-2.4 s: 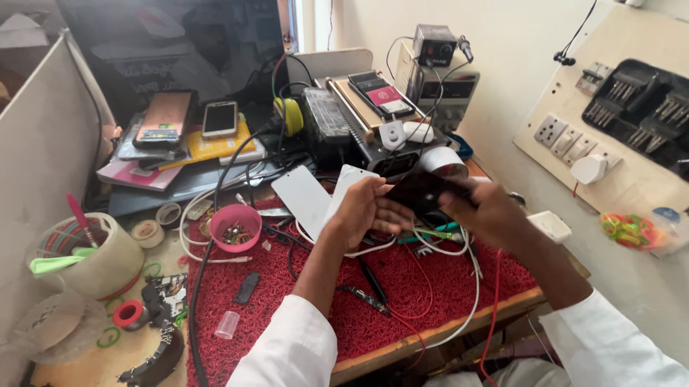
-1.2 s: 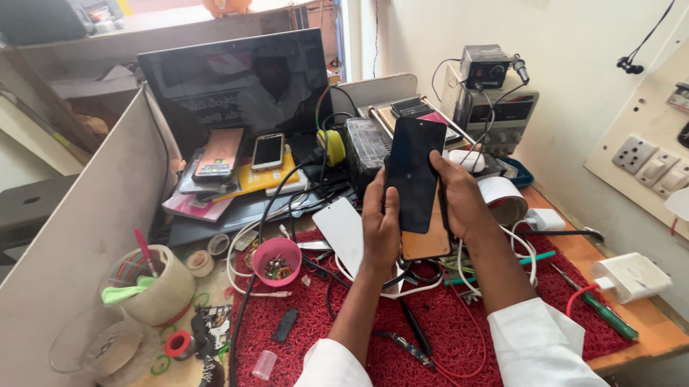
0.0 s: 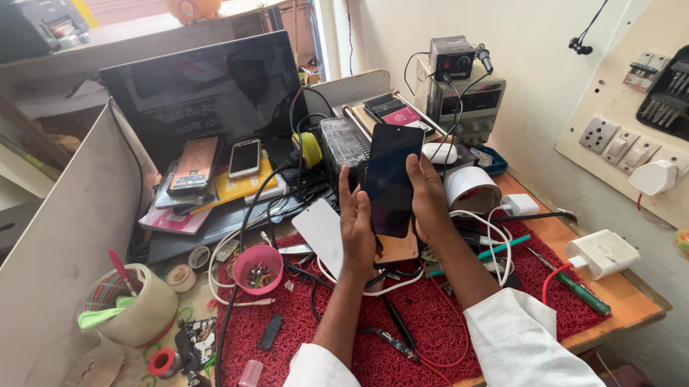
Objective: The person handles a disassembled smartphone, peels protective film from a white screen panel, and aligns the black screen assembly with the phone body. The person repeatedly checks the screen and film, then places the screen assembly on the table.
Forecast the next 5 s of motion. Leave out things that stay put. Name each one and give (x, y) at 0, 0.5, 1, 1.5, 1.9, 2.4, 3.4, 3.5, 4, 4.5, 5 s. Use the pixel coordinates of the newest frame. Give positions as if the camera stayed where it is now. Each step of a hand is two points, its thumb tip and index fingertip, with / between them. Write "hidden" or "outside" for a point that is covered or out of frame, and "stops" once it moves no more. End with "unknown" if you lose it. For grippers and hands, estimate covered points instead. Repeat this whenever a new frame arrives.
black phone screen assembly: (392, 180) (392, 180) (395, 179) (395, 182) (395, 187) (413, 177) (423, 167) (423, 168) (418, 163) stops
orange smartphone with flashlight: (396, 236) (401, 239) (400, 238) (399, 240) (400, 245) (394, 230) (412, 251) (412, 251) (413, 254) (433, 297) (433, 297)
left hand: (361, 192)/(347, 167) (359, 190)/(376, 171) (360, 190)/(369, 168) (360, 190)/(372, 169) (360, 191)/(379, 174) (361, 194)/(392, 188) (368, 193)/(394, 193) (370, 195)/(392, 194) (379, 194)/(402, 199) (376, 194)/(404, 207) (406, 213)/(406, 206)
right hand: (414, 157)/(397, 151) (414, 157)/(399, 148) (420, 158)/(397, 151) (420, 157)/(401, 150) (418, 157)/(402, 148) (441, 150)/(418, 143) (452, 163)/(443, 159) (452, 160)/(443, 160) (444, 150)/(428, 161) (443, 153)/(438, 180) (452, 154)/(417, 163)

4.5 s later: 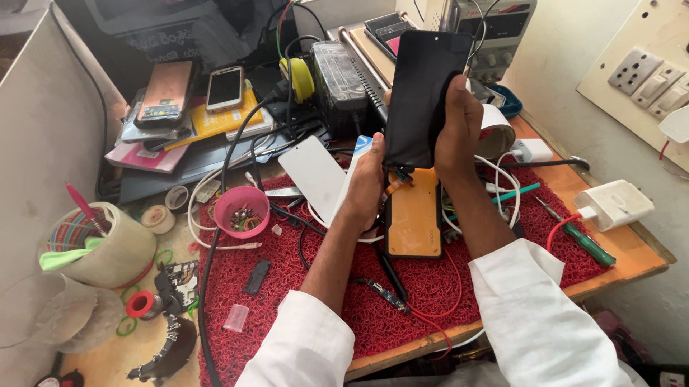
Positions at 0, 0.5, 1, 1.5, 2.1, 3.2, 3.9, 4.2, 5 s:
black phone screen assembly: (426, 99) (424, 100) (474, 85) (466, 93) (237, 331) (247, 335) (247, 340) (247, 337) (252, 341)
white film sheet with grey back: (312, 173) (312, 173) (312, 173) (312, 173) (312, 173) (301, 196) (240, 290) outside outside
white film sheet with mirror side: (358, 156) (358, 156) (358, 156) (358, 156) (358, 156) (358, 156) (358, 156) (354, 232) (273, 343)
left hand: (377, 133)/(408, 150) (410, 157)/(410, 149) (438, 185)/(434, 148) (408, 194)/(373, 143) (189, 338)/(243, 279) (240, 330)/(240, 288) (240, 331)/(239, 294) (229, 329)/(242, 292) (219, 327)/(250, 293)
right hand: (461, 83)/(450, 118) (473, 83)/(429, 96) (496, 64)/(484, 55) (480, 67)/(490, 39) (269, 382)/(237, 307) (342, 179)/(347, 162) (352, 178)/(360, 159) (387, 200)/(385, 165) (361, 234)/(357, 222)

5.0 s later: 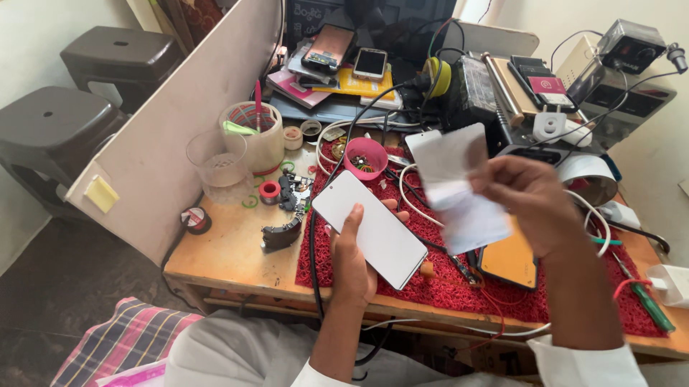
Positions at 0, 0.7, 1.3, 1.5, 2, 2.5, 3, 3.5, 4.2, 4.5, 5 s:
black phone screen assembly: (369, 230) (376, 233) (373, 230) (378, 232) (378, 230) (377, 232) (376, 233) (369, 232) (362, 231) (373, 230) (386, 217)
orange smartphone with flashlight: (508, 256) (508, 256) (508, 256) (508, 256) (508, 256) (508, 256) (508, 256) (508, 256) (508, 256) (508, 256) (509, 232)
white film sheet with grey back: (424, 151) (424, 151) (424, 151) (424, 151) (424, 151) (424, 151) (424, 151) (447, 145) (389, 185) (428, 171) (419, 174)
white film sheet with mirror side: (463, 188) (387, 220) (454, 210) (449, 235) (373, 225) (375, 231) (372, 234) (368, 234) (357, 231) (362, 231) (368, 217)
left hand: (357, 207)/(377, 199) (368, 207)/(364, 194) (382, 219)/(372, 205) (382, 218)/(377, 208) (385, 213)/(380, 202) (378, 209)/(384, 203) (376, 210)/(399, 210) (365, 212)/(389, 210) (328, 209)/(354, 195) (334, 206)/(378, 202) (355, 196)/(390, 189)
right hand: (482, 186)/(479, 178) (407, 214)/(405, 203) (502, 185)/(495, 175) (483, 229)/(478, 196) (404, 241)/(404, 218) (402, 249)/(398, 223) (424, 241)/(425, 215) (455, 175)/(459, 163) (414, 203)/(416, 192) (444, 179)/(454, 163) (502, 241)/(538, 232)

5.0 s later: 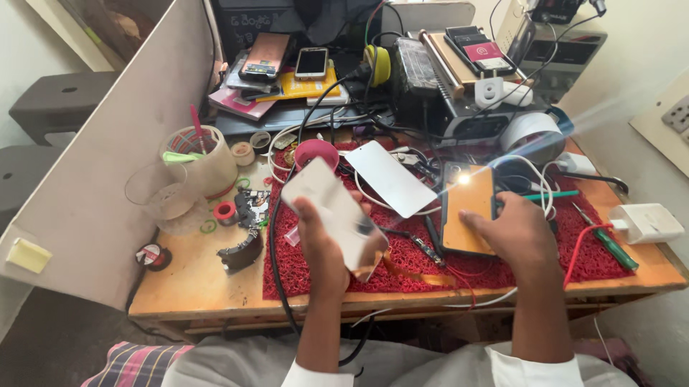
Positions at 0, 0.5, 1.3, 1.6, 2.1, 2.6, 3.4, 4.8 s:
black phone screen assembly: (335, 218) (424, 171) (463, 185) (467, 184) (476, 176) (479, 174) (482, 171) (489, 166)
orange smartphone with flashlight: (468, 207) (481, 213) (478, 237) (494, 180) (451, 211) (509, 172) (510, 173) (469, 228)
left hand: (296, 204)/(337, 189) (436, 123)/(411, 130) (442, 173)/(451, 169) (443, 173)/(442, 163) (455, 166)/(459, 152) (459, 171)/(466, 154) (461, 173)/(462, 145) (461, 171)/(473, 156)
right hand: (463, 218)/(498, 202) (431, 250)/(433, 217) (478, 211)/(479, 184) (482, 215)/(487, 190) (487, 211)/(493, 182) (488, 216)/(500, 180) (493, 207)/(509, 172) (508, 181)/(499, 170)

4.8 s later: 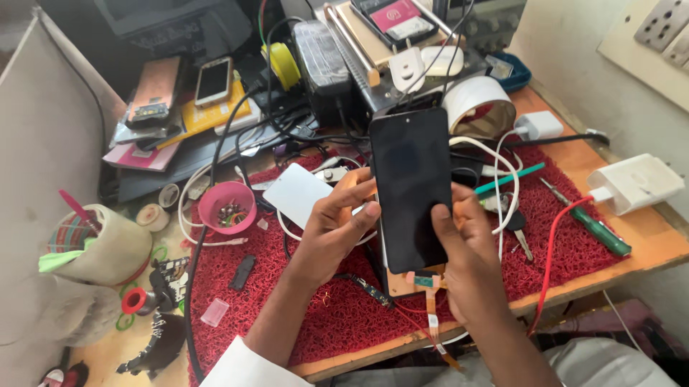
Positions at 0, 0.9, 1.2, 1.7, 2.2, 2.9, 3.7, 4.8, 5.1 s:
black phone screen assembly: (413, 190) (431, 101) (422, 112) (415, 124) (416, 126) (401, 121) (408, 126) (407, 132) (405, 133)
orange smartphone with flashlight: (403, 279) (406, 256) stops
white film sheet with mirror side: hidden (501, 32) (440, 64) (367, 102) (368, 94) hidden hidden hidden hidden
left hand: (376, 210)/(391, 183) (367, 213)/(367, 155) (366, 212)/(366, 158) (366, 205)/(382, 183) (361, 200)/(377, 183) (359, 199)/(374, 173) (370, 205)/(380, 178) (366, 201)/(382, 189) (365, 199)/(380, 192)
right hand: (441, 206)/(432, 187) (441, 140)/(447, 110) (434, 152)/(435, 117) (428, 159)/(427, 128) (401, 178)/(421, 117) (387, 171)/(408, 112) (399, 172)/(406, 127) (400, 178)/(405, 135) (403, 183)/(404, 134)

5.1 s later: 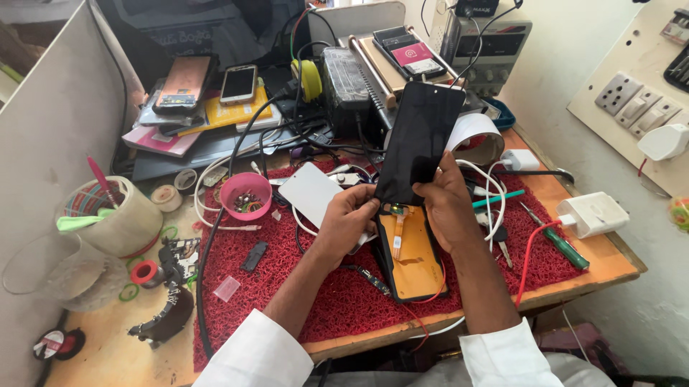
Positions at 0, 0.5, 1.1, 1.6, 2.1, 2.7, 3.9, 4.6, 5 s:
black phone screen assembly: (419, 145) (419, 147) (417, 151) (416, 153) (416, 151) (416, 150) (423, 153) (429, 162) (429, 163)
right hand: (414, 188)/(418, 146) (414, 187)/(416, 153) (415, 184)/(417, 156) (413, 184)/(415, 158) (414, 182)/(418, 159) (412, 185)/(432, 135) (427, 184)/(437, 147) (428, 193)/(430, 152) (428, 194)/(426, 163)

